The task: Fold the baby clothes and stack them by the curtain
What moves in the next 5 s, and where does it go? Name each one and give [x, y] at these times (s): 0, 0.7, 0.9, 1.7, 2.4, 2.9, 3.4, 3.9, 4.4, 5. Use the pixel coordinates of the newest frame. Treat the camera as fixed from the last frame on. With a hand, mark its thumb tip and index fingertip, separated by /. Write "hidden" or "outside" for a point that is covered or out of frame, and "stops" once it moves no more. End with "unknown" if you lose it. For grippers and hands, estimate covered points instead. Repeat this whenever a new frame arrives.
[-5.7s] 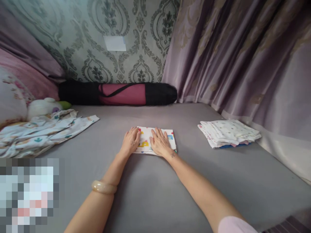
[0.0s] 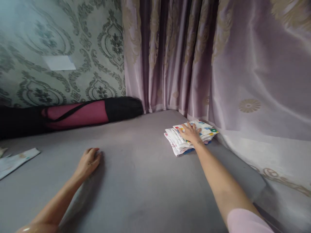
white long-sleeved baby shirt with lion print: outside outside outside outside outside outside outside outside outside [65, 172]
left hand: [99, 154]/[100, 151] [89, 159]/[86, 160] [88, 159]/[86, 160] [87, 158]/[86, 156] [64, 170]/[71, 165] outside outside outside outside [51, 161]/[65, 147]
right hand: [178, 128]/[181, 125] [190, 125]/[194, 125] [191, 126]/[195, 125] unknown

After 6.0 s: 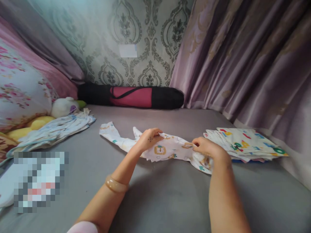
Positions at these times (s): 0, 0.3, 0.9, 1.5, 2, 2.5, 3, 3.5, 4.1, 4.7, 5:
white long-sleeved baby shirt with lion print: [163, 148] [164, 149] [162, 148] [157, 148] [154, 147] [154, 147] [153, 139] [149, 115] [152, 114] [158, 116] [156, 115]
left hand: [163, 137]/[163, 133] [166, 138]/[166, 132] [160, 131]/[163, 126] [144, 137]/[149, 137] [144, 139]/[147, 136] [144, 134]/[143, 137] [138, 117]/[138, 118] [130, 87]/[130, 88] [140, 84]/[141, 88] [140, 82]/[141, 87] [142, 86]/[143, 90]
right hand: [192, 146]/[191, 147] [170, 137]/[166, 130] [168, 138]/[165, 139] [172, 145]/[164, 142] [171, 143]/[165, 142] [170, 140]/[169, 137] [173, 126]/[171, 126] [180, 95]/[180, 95] [177, 92]/[173, 94] [173, 94]/[171, 96] [178, 94]/[175, 96]

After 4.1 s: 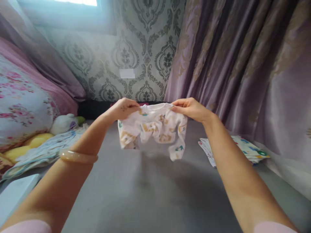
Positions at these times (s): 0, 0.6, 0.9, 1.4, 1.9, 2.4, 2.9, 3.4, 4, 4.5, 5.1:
white long-sleeved baby shirt with lion print: [155, 126] [159, 127] [156, 126] [152, 126] [153, 128] [152, 178] [148, 184] [149, 162] [149, 162] [148, 161] [150, 157]
left hand: [143, 102]/[142, 105] [142, 100]/[142, 103] [143, 103]/[143, 106] [138, 102]/[138, 104] [120, 107]/[125, 101] [124, 123]/[125, 124] [134, 144]/[134, 146] [137, 132]/[137, 134] [141, 132]/[139, 134] [140, 133]/[136, 133] [162, 139]/[165, 138]
right hand: [171, 108]/[169, 109] [168, 109]/[167, 110] [172, 109]/[170, 110] [171, 104]/[170, 106] [182, 112]/[181, 105] [175, 127]/[174, 128] [162, 145]/[161, 146] [162, 135]/[161, 135] [157, 132]/[157, 133] [157, 132]/[158, 132] [181, 153]/[185, 153]

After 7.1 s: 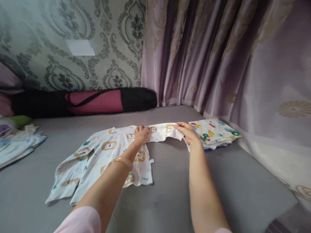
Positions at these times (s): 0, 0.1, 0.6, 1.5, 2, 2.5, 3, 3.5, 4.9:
left hand: [151, 131]/[150, 129] [153, 132]/[151, 128] [157, 135]/[151, 128] [145, 133]/[145, 128] [147, 134]/[145, 128] [142, 135]/[141, 127] [76, 156]/[69, 160] [75, 168]/[65, 171] unknown
right hand: [173, 126]/[175, 124] [175, 127]/[176, 123] [183, 129]/[177, 125] [149, 134]/[149, 129] [162, 134]/[166, 129] [167, 133]/[170, 129] [136, 136]/[136, 129] [122, 139]/[124, 132] [95, 140]/[98, 133]

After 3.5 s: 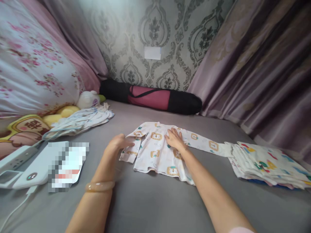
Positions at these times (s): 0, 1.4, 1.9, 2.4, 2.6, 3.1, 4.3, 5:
right hand: [166, 135]/[167, 129] [146, 129]/[147, 123] [143, 129]/[147, 124] [143, 129]/[146, 123] [143, 129]/[146, 123] [143, 129]/[146, 124] [143, 130]/[146, 124] [163, 128]/[160, 124]

